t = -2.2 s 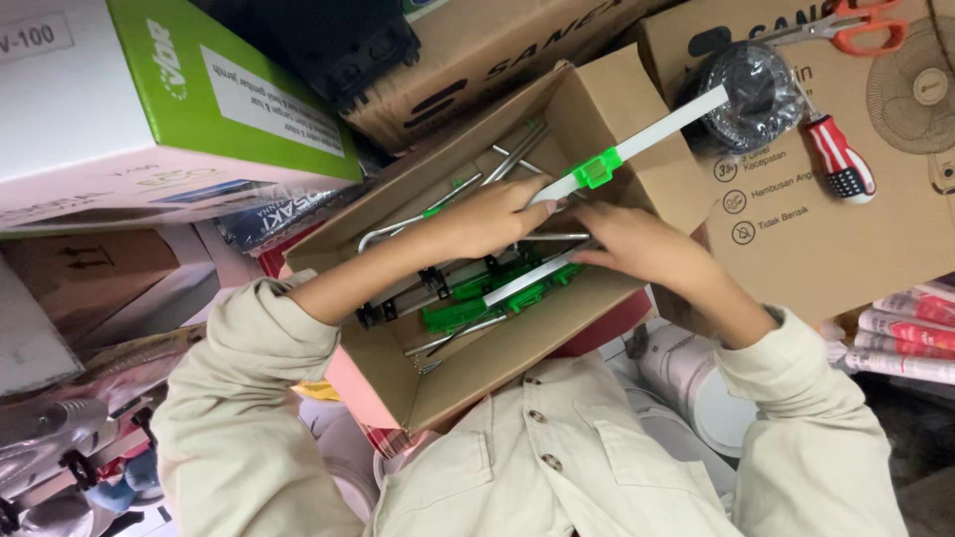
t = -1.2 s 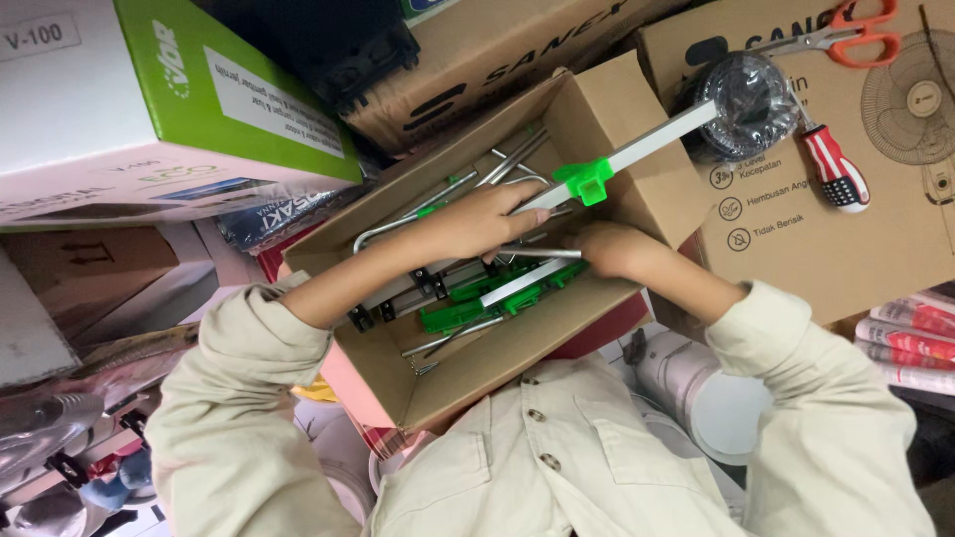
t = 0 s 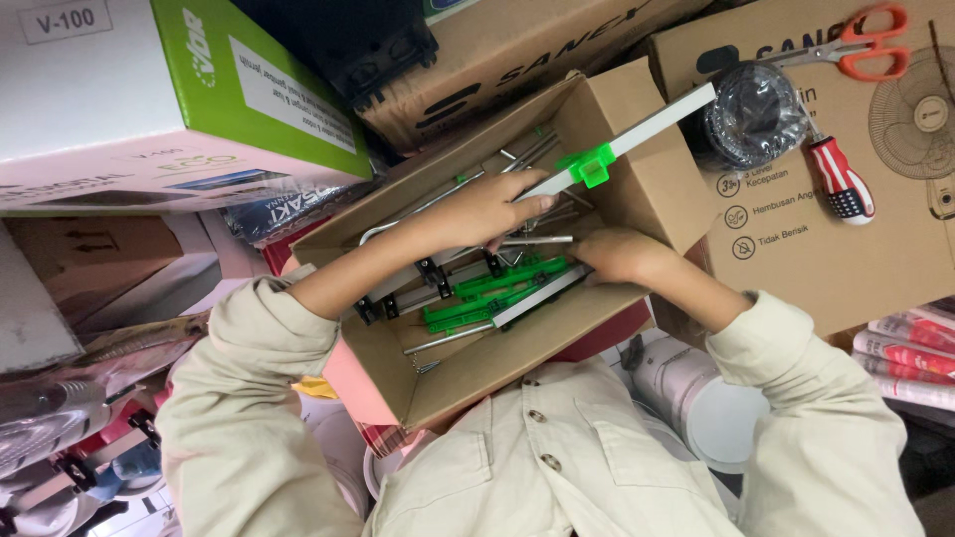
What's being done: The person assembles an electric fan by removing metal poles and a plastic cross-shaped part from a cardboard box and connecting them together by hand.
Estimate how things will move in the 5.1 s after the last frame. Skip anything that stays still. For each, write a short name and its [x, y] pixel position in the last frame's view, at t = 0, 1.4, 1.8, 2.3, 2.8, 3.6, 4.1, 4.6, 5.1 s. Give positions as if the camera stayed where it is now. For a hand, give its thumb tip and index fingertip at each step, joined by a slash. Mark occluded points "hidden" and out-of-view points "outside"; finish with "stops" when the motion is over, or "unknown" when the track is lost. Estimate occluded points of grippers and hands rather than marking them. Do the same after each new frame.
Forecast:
long aluminium bar with green cross connector: [549, 185] [543, 197] [545, 200] [548, 196] [544, 191] [545, 190] [537, 181] [540, 183] [506, 201]
short aluminium bar with three black clips: [546, 292] [676, 191] [670, 188] [716, 237] [708, 273] [657, 322] [651, 310] [645, 310] [639, 301]
left hand: [552, 204]/[556, 189] [552, 215]/[559, 193] [553, 220]/[560, 197] [551, 216]/[559, 190] [549, 211]/[556, 192] [553, 212]/[559, 184] [552, 192]/[553, 184] [553, 193]/[548, 192] [553, 182]/[552, 171]
right hand: [591, 285]/[574, 261] [683, 237]/[660, 236] [673, 238]/[654, 237] [646, 241]/[671, 222] [639, 261]/[674, 254] [618, 274]/[626, 272] [623, 280]/[613, 266] [621, 276]/[615, 268] [607, 266]/[605, 252]

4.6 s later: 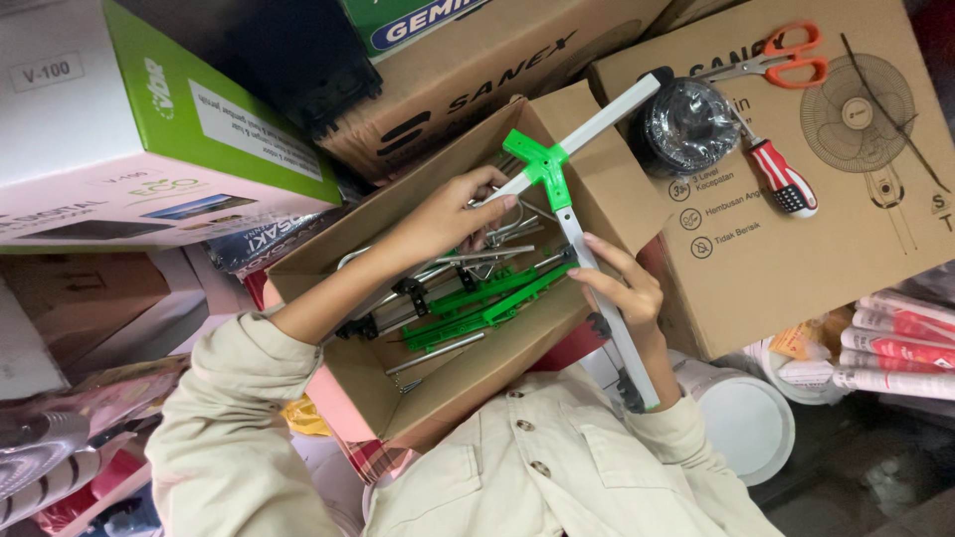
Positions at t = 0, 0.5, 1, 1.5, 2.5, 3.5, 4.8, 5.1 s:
long aluminium bar with green cross connector: [500, 195] [471, 215] [472, 191] [476, 182] [490, 192] [483, 198] [486, 202] [484, 206]
short aluminium bar with three black clips: [607, 304] [600, 295] [609, 277] [598, 261] [578, 272] [584, 291] [573, 282] [573, 283]
left hand: [512, 203]/[510, 203] [511, 193]/[512, 184] [524, 164]/[517, 165] [517, 162]/[519, 160] [527, 142]/[527, 184] [532, 156]/[526, 198] [528, 187]/[532, 187] [531, 189]/[529, 191]
right hand: [588, 277]/[579, 268] [574, 268]/[568, 254] [577, 282]/[573, 231] [605, 224]/[603, 210] [571, 229]/[556, 198] [557, 222]/[548, 201] [562, 233]/[544, 211] [562, 231]/[546, 206]

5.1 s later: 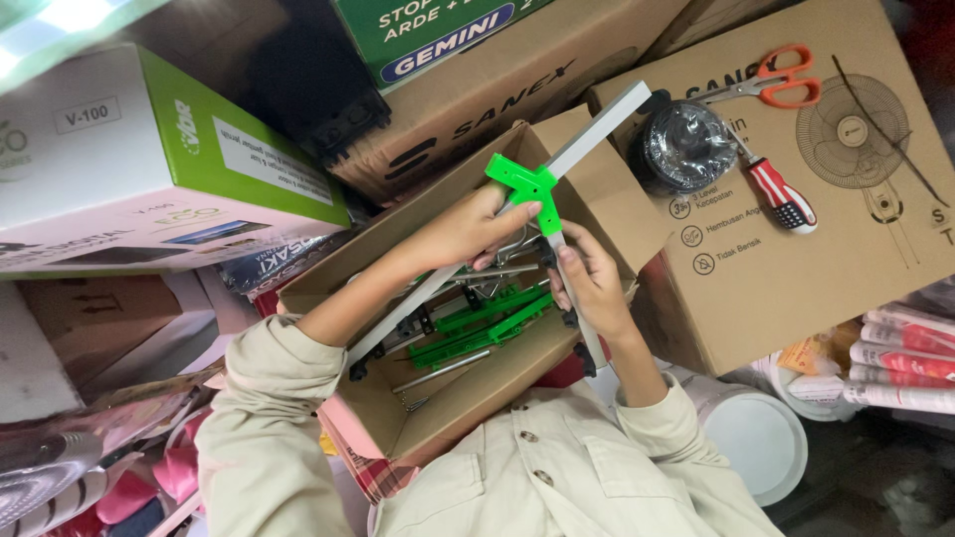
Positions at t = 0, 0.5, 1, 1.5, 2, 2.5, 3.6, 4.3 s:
long aluminium bar with green cross connector: [489, 227] [495, 228] [498, 228] [499, 228] [495, 229] [503, 232] [499, 238] [504, 241]
left hand: [534, 210]/[532, 212] [539, 212]/[542, 203] [539, 211]/[538, 219] [541, 212]/[530, 230] [540, 208]/[529, 227] [549, 221]/[542, 226] [547, 221]/[542, 229] [550, 243]/[550, 229]
right hand: [565, 250]/[549, 226] [563, 248]/[554, 219] [563, 254]/[554, 222] [564, 256]/[557, 218] [562, 257]/[553, 220] [565, 236]/[548, 236] [555, 245]/[558, 245] [558, 249]/[550, 240]

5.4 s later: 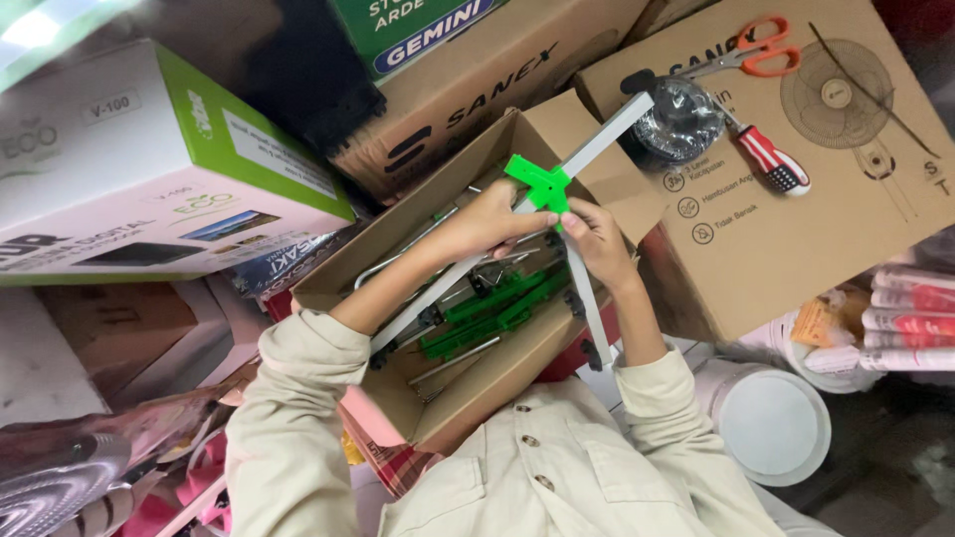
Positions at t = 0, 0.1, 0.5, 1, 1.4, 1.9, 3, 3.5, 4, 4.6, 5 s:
long aluminium bar with green cross connector: [507, 224] [507, 225] [501, 226] [505, 226] [489, 222] [474, 221] [504, 241] [506, 238] [523, 247] [525, 245] [509, 229]
short aluminium bar with three black clips: [583, 288] [584, 290] [580, 285] [580, 281] [590, 258] [538, 197] hidden hidden hidden hidden hidden
left hand: [553, 220]/[546, 212] [553, 223]/[546, 213] [551, 218]/[542, 208] [555, 223]/[548, 212] [524, 201]/[553, 161] [502, 180]/[544, 133] [553, 189]/[572, 147] [552, 194]/[569, 144] [570, 213]/[583, 164] [570, 206]/[583, 157] [550, 188]/[564, 139]
right hand: [565, 217]/[552, 219] [564, 216]/[552, 222] [560, 213]/[548, 217] [564, 209]/[549, 213] [568, 208]/[560, 191] [542, 166]/[529, 133] [552, 187]/[579, 172] [558, 191]/[584, 173] [581, 207]/[606, 193] [584, 214]/[610, 192] [578, 257]/[577, 250]

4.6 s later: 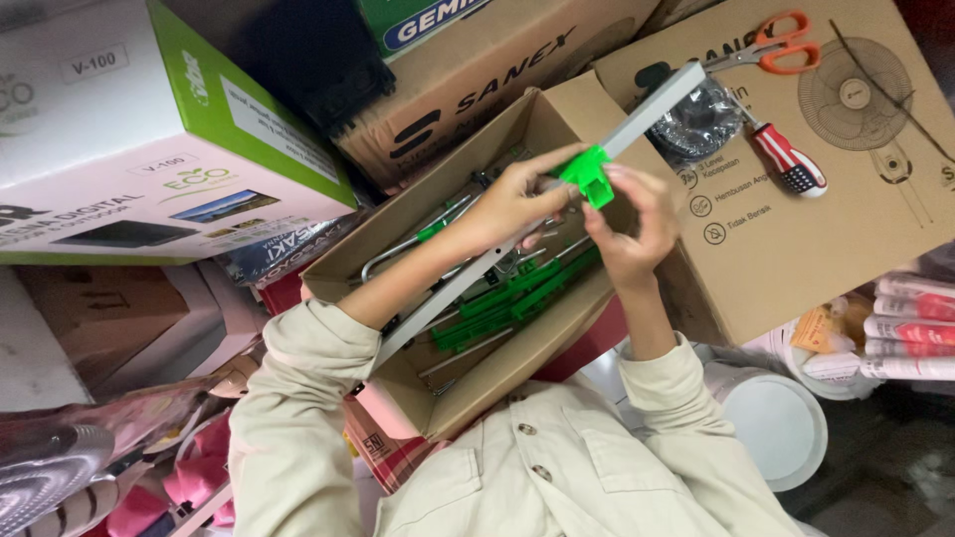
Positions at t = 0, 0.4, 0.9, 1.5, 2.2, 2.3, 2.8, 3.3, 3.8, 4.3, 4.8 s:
long aluminium bar with green cross connector: [525, 231] [510, 214] [509, 215] [511, 211] [513, 214] [512, 213] [510, 216] [507, 229] [507, 235] [519, 246] [511, 213]
short aluminium bar with three black clips: hidden hidden hidden hidden [488, 316] [489, 318] [497, 279] [609, 239] [619, 293] [637, 320] [637, 312]
thin shiny metal rod: hidden [518, 243] [511, 285] [520, 247] hidden hidden hidden hidden hidden hidden hidden
long green plastic bracket: [521, 307] [521, 307] [521, 307] [521, 307] [518, 328] [519, 328] [507, 330] stops
left hand: [573, 192]/[587, 143] [553, 172]/[568, 123] [554, 169]/[568, 118] [553, 170]/[567, 120] [558, 172]/[571, 120] [556, 171]/[570, 119] [556, 175]/[573, 126] [559, 186]/[576, 137] [563, 194]/[576, 139] [576, 214]/[591, 159] [553, 188]/[567, 126]
right hand: [587, 201]/[615, 178] [576, 249]/[575, 242] [556, 296]/[536, 290] [537, 295]/[502, 274] [515, 315]/[491, 301] [520, 324]/[509, 311] [555, 268]/[557, 256] [687, 175]/[654, 166] [653, 225]/[641, 185] [665, 256]/[638, 230] [656, 268]/[637, 221]

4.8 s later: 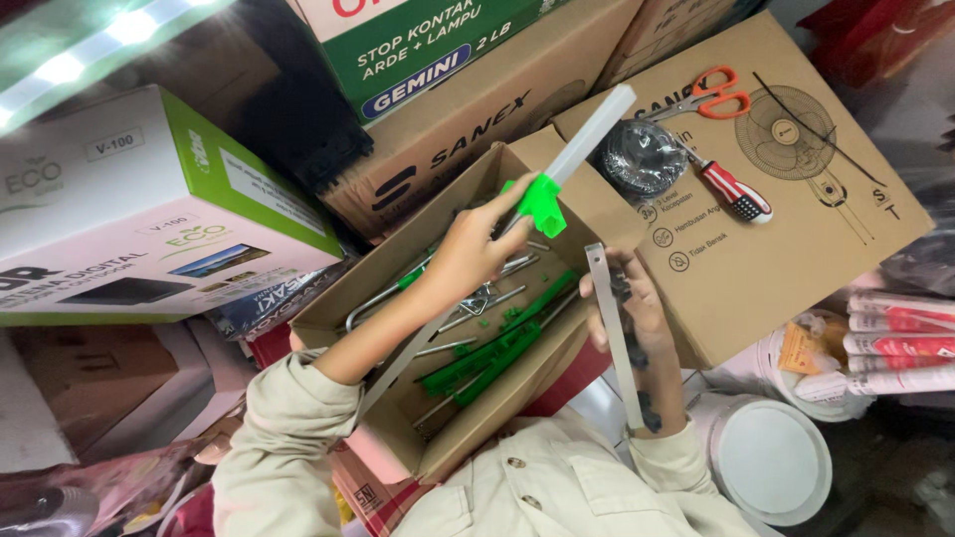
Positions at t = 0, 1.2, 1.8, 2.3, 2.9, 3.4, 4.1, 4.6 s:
long aluminium bar with green cross connector: [492, 254] [495, 259] [496, 270] [499, 266] [543, 295] stops
short aluminium bar with three black clips: hidden hidden [480, 218] [485, 215] [487, 211] [466, 198] [458, 201] [451, 199]
short aluminium bar with three black clips: [615, 334] [595, 209] [608, 223] [611, 223] [651, 237] [641, 240] stops
left hand: [528, 229]/[535, 174] [513, 223]/[494, 220] [490, 246]/[495, 193] [505, 230]/[514, 197] [505, 240]/[558, 201] [518, 227]/[541, 222] [557, 223]/[547, 230] [552, 226]/[539, 223]
right hand: [628, 294]/[606, 253] [579, 164]/[569, 156] [603, 174]/[594, 162] [603, 173]/[596, 163] [660, 188]/[647, 178] [640, 197]/[628, 186] [641, 200]/[625, 187] [632, 195]/[616, 182]

